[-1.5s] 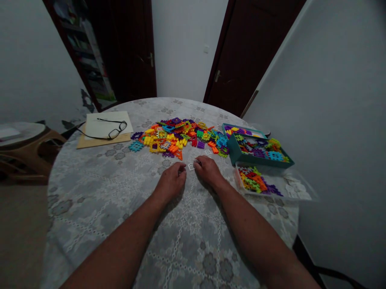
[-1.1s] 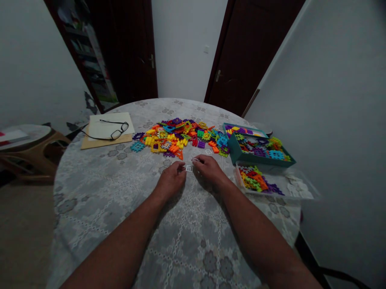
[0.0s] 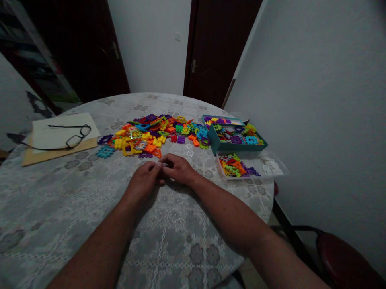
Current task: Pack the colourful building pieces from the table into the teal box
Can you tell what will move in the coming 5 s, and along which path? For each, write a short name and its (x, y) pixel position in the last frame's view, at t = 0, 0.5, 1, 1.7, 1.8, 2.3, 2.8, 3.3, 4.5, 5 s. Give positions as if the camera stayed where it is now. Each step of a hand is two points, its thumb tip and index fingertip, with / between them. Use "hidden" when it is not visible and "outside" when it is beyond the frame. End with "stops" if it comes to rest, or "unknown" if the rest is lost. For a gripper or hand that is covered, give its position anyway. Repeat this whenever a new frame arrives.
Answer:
left hand: (165, 163)/(163, 169) (165, 166)/(163, 167) (166, 169)/(165, 167) (166, 170)/(164, 167) (166, 170)/(165, 167) (166, 170)/(163, 167) (166, 168)/(165, 165) (166, 170)/(165, 169) (166, 172)/(163, 165) (168, 173)/(165, 166)
right hand: (160, 168)/(158, 165) (187, 154)/(193, 150) (190, 155)/(192, 153) (193, 158)/(194, 153) (193, 159)/(194, 154) (194, 158)/(194, 155) (160, 166)/(159, 166) (186, 149)/(189, 146) (166, 163)/(167, 162) (163, 168)/(157, 162)

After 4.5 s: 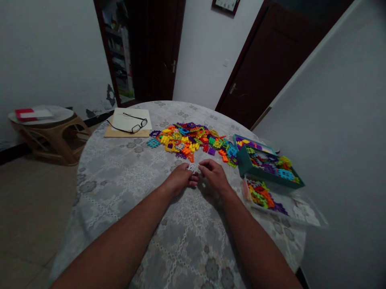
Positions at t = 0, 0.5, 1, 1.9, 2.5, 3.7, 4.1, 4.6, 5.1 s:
small white lattice pieces: (194, 168) (194, 168) (197, 169) (298, 197) (300, 204) hidden hidden hidden hidden
left hand: (197, 175)/(196, 168) (200, 176)/(198, 169) (202, 178)/(201, 166) (205, 178)/(201, 172) (206, 178)/(201, 173) (182, 159)/(184, 157) (172, 153)/(172, 142) unknown
right hand: (200, 167)/(200, 166) (195, 170)/(192, 164) (195, 174)/(192, 166) (296, 196)/(292, 192) (310, 197)/(303, 191) (206, 157)/(209, 151) (195, 164)/(198, 155) (190, 168)/(191, 155) (189, 169)/(191, 154)

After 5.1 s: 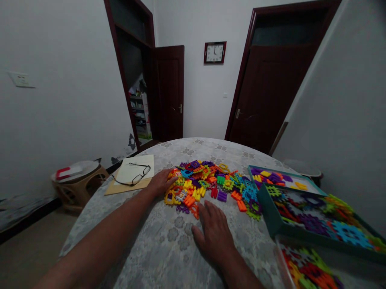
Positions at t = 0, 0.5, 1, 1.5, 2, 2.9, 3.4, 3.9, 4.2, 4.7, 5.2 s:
heap of colourful building pieces: (185, 193) (189, 199) (195, 216) (207, 240) (205, 241) (205, 243) (206, 238) (206, 235) (203, 239) (204, 227) (204, 227)
light blue lattice piece: (155, 194) (155, 194) (155, 194) (155, 194) (155, 194) (189, 273) (189, 268) (187, 263) outside stops
yellow square frame piece: (171, 197) (175, 203) (187, 238) (193, 273) (191, 273) (199, 275) (201, 262) (201, 253) (201, 257) (200, 258) (208, 261)
left hand: (176, 177)/(174, 170) (183, 184)/(179, 178) (196, 207)/(190, 197) (205, 234)/(197, 214) (195, 213)/(190, 201) outside/(202, 230) (203, 282)/(204, 229) (201, 264)/(199, 221) (180, 238)/(189, 214) (184, 248)/(188, 223) (188, 239)/(184, 219)
right hand: (196, 228)/(197, 205) (198, 221)/(202, 201) (205, 212)/(205, 201) (223, 206)/(216, 213) (222, 206)/(215, 209) (222, 206)/(215, 207) (226, 204)/(219, 207) unknown

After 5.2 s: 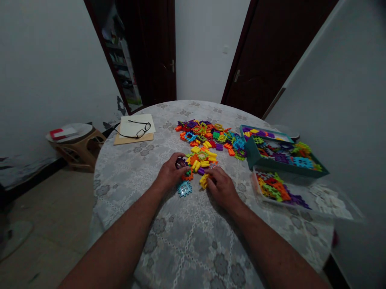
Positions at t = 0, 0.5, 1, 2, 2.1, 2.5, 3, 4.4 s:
yellow square frame piece: (204, 181) (214, 170) (202, 176) (197, 173) (198, 172) (199, 172) hidden hidden
dark purple frame piece: (182, 163) (186, 162) (201, 177) (196, 173) (196, 172) hidden hidden hidden
orange gear ring: (213, 179) (213, 179) (214, 180) (215, 182) (215, 180) (208, 174) (201, 171) (190, 167)
left hand: (189, 169)/(186, 158) (193, 163)/(190, 159) (203, 173)/(203, 168) (197, 169)/(195, 162) (196, 169)/(195, 162) (203, 173)/(199, 164) (200, 173)/(199, 163) (191, 167)/(192, 159)
right hand: (210, 179)/(203, 172) (217, 166)/(216, 167) (209, 173)/(208, 173) (223, 180)/(221, 180) (222, 178)/(220, 179) (213, 171)/(214, 173) (207, 171)/(209, 176) (203, 179)/(200, 172)

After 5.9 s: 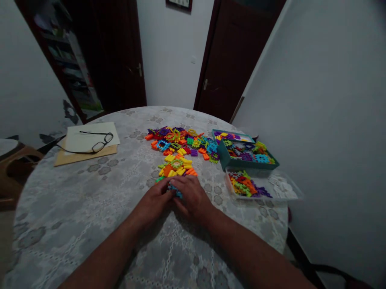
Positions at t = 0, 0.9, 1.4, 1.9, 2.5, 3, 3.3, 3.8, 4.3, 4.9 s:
light blue lattice piece: (175, 190) (234, 140) (230, 145) (229, 148) (232, 149) stops
orange gear ring: hidden (161, 188) (161, 188) (161, 188) (163, 186) (167, 189) stops
handful of small ridged blocks: (191, 173) (191, 173) (191, 173) (191, 173) (192, 175) (194, 177) (181, 190) (185, 187) (194, 179) (190, 182)
left hand: (181, 189)/(182, 179) (163, 175)/(160, 170) (154, 173)/(153, 169) (151, 172)/(151, 170) (162, 186)/(162, 175) (171, 192)/(168, 182) (171, 192)/(168, 185) (164, 187)/(166, 186) (166, 187)/(169, 184) (167, 188)/(169, 184)
right hand: (176, 199)/(170, 180) (234, 144)/(235, 139) (232, 146)/(232, 145) (237, 143)/(235, 143) (195, 178)/(193, 173) (196, 183)/(191, 172) (183, 196)/(178, 184) (181, 190)/(183, 183) (188, 180)/(189, 177) (186, 185)/(186, 180)

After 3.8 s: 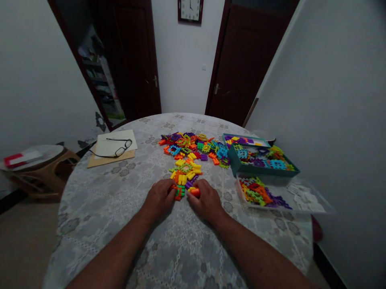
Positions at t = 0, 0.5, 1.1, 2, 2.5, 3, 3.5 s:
orange gear ring: (178, 192) (179, 193) (178, 192) (182, 198) (181, 201) (181, 199) (182, 197)
handful of small ridged blocks: (194, 191) (202, 183) (199, 187) (193, 192) (193, 193) (197, 185) (197, 187)
left hand: (174, 190)/(176, 189) (176, 190)/(179, 188) (177, 191)/(179, 188) (182, 198)/(182, 193) (179, 199)/(181, 199) (182, 193)/(178, 196) (185, 193)/(182, 195)
right hand: (190, 194)/(192, 188) (196, 185)/(198, 181) (195, 189)/(195, 184) (191, 196)/(189, 187) (191, 197)/(189, 184) (190, 189)/(189, 184) (189, 195)/(190, 184)

